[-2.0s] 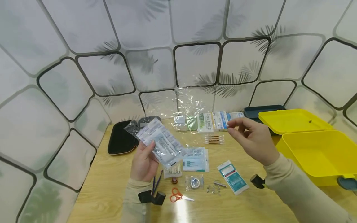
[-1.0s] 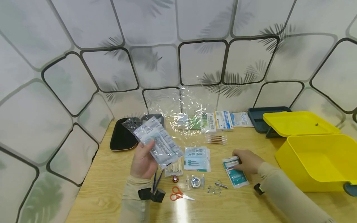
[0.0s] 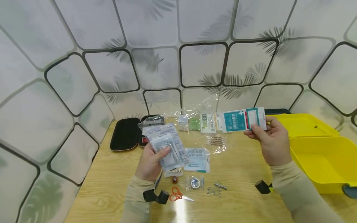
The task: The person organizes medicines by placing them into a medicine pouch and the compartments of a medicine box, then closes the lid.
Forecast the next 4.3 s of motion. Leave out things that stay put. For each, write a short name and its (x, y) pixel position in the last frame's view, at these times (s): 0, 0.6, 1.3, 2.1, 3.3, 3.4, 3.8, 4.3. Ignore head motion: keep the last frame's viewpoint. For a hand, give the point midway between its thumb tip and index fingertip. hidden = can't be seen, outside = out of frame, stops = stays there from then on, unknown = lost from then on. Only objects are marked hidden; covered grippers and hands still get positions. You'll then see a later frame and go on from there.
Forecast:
clear plastic bag of medical packets: (170, 141) (175, 145) (188, 153) (191, 157) (159, 136) (156, 135) (153, 135) (160, 137)
teal and white sachet: (243, 120) (220, 132) (209, 146) (205, 153) hidden hidden hidden hidden
left hand: (169, 141) (174, 143) (182, 146) (189, 150) (155, 136) (152, 135) (147, 133) (157, 136)
right hand: (253, 121) (231, 132) (219, 144) (210, 156) (229, 134) (227, 136) (207, 152) (201, 153)

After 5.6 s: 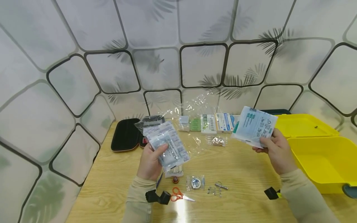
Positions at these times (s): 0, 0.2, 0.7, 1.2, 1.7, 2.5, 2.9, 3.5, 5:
clear plastic bag of medical packets: (170, 140) (171, 141) (176, 143) (184, 147) (194, 158) (197, 160) (199, 161) (202, 164) (155, 140)
light blue dressing packet: (254, 127) (258, 122) (244, 123) (230, 131) (229, 144) (222, 147) (219, 146) (210, 146) (144, 126)
left hand: (167, 139) (168, 139) (173, 140) (179, 143) (188, 150) (194, 151) (196, 152) (200, 156) (152, 139)
right hand: (259, 129) (263, 125) (250, 126) (240, 134) (236, 144) (232, 149) (228, 149) (223, 154) (218, 156)

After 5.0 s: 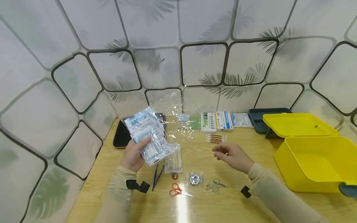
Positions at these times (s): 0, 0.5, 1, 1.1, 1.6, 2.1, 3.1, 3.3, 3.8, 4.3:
clear plastic bag of medical packets: (153, 133) (149, 134) (153, 135) (155, 135) (159, 137) (162, 139) (170, 145) (168, 145) (173, 147) (178, 152)
light blue dressing packet: (141, 118) (137, 120) (142, 122) (144, 123) (148, 125) (150, 126) (159, 130) (157, 129) (162, 130) (170, 134)
pack of wooden cotton swabs: (173, 159) (173, 159) (177, 158) (180, 157) (200, 156) (213, 158) (224, 150) (237, 137) (226, 134) (217, 142)
left hand: (150, 132) (147, 132) (150, 134) (152, 134) (155, 137) (157, 138) (163, 145) (162, 145) (167, 146) (173, 149)
right hand: (213, 152) (182, 159) (181, 163) (185, 162) (206, 160) (218, 162) (229, 150) (241, 138) (232, 135) (224, 141)

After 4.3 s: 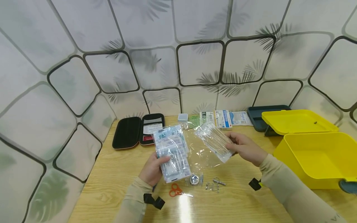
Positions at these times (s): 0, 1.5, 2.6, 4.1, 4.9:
clear plastic bag of medical packets: (177, 152) (189, 162) (195, 169) (199, 172) (200, 172)
pack of wooden cotton swabs: (215, 142) (196, 155) (193, 161) stops
left hand: (171, 150) (182, 155) (188, 159) (195, 163) (194, 165)
right hand: (222, 140) (211, 161) (206, 172) (205, 170) (208, 156)

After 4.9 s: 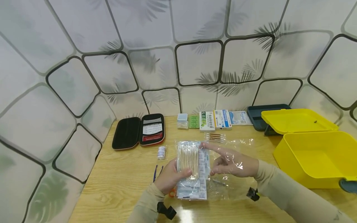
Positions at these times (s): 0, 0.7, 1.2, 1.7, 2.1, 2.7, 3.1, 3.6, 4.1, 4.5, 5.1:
clear plastic bag of medical packets: (199, 172) (201, 173) (201, 174) (201, 174) (201, 172) (195, 166) (195, 165) (159, 140) (141, 134) stops
pack of wooden cotton swabs: (189, 162) (191, 170) (191, 172) (191, 166) (189, 163) (182, 158) (184, 158) (149, 140) (133, 138) stops
left hand: (193, 165) (195, 164) (196, 166) (197, 166) (196, 164) (186, 158) (187, 158) (154, 141) (136, 135) stops
right hand: (207, 156) (204, 163) (206, 165) (207, 159) (204, 159) (211, 156) (210, 155) (233, 137) (208, 156) (180, 156) (159, 159)

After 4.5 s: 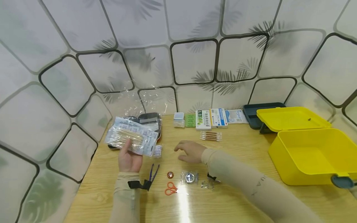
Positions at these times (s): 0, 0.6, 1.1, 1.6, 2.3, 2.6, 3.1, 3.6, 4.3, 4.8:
clear plastic bag of medical packets: (134, 132) (135, 132) (138, 133) (150, 133) (166, 131) (167, 127) (170, 128) (174, 129) (181, 133) (185, 136)
pack of wooden cotton swabs: (127, 137) (127, 137) (130, 136) (142, 136) (157, 132) (160, 128) (162, 126) (166, 129) (172, 131) (176, 134)
small white bandage roll: (158, 151) (157, 150) (185, 151) (215, 152) (225, 151) (226, 148) (240, 129) (234, 116) (214, 121) (216, 122)
left hand: (129, 133) (129, 134) (134, 133) (146, 134) (160, 133) (158, 130) (162, 132) (165, 131) (169, 130) (173, 131)
right hand: (176, 154) (156, 158) (177, 151) (211, 150) (221, 150) (222, 145) (243, 124) (236, 117) (220, 122) (224, 123)

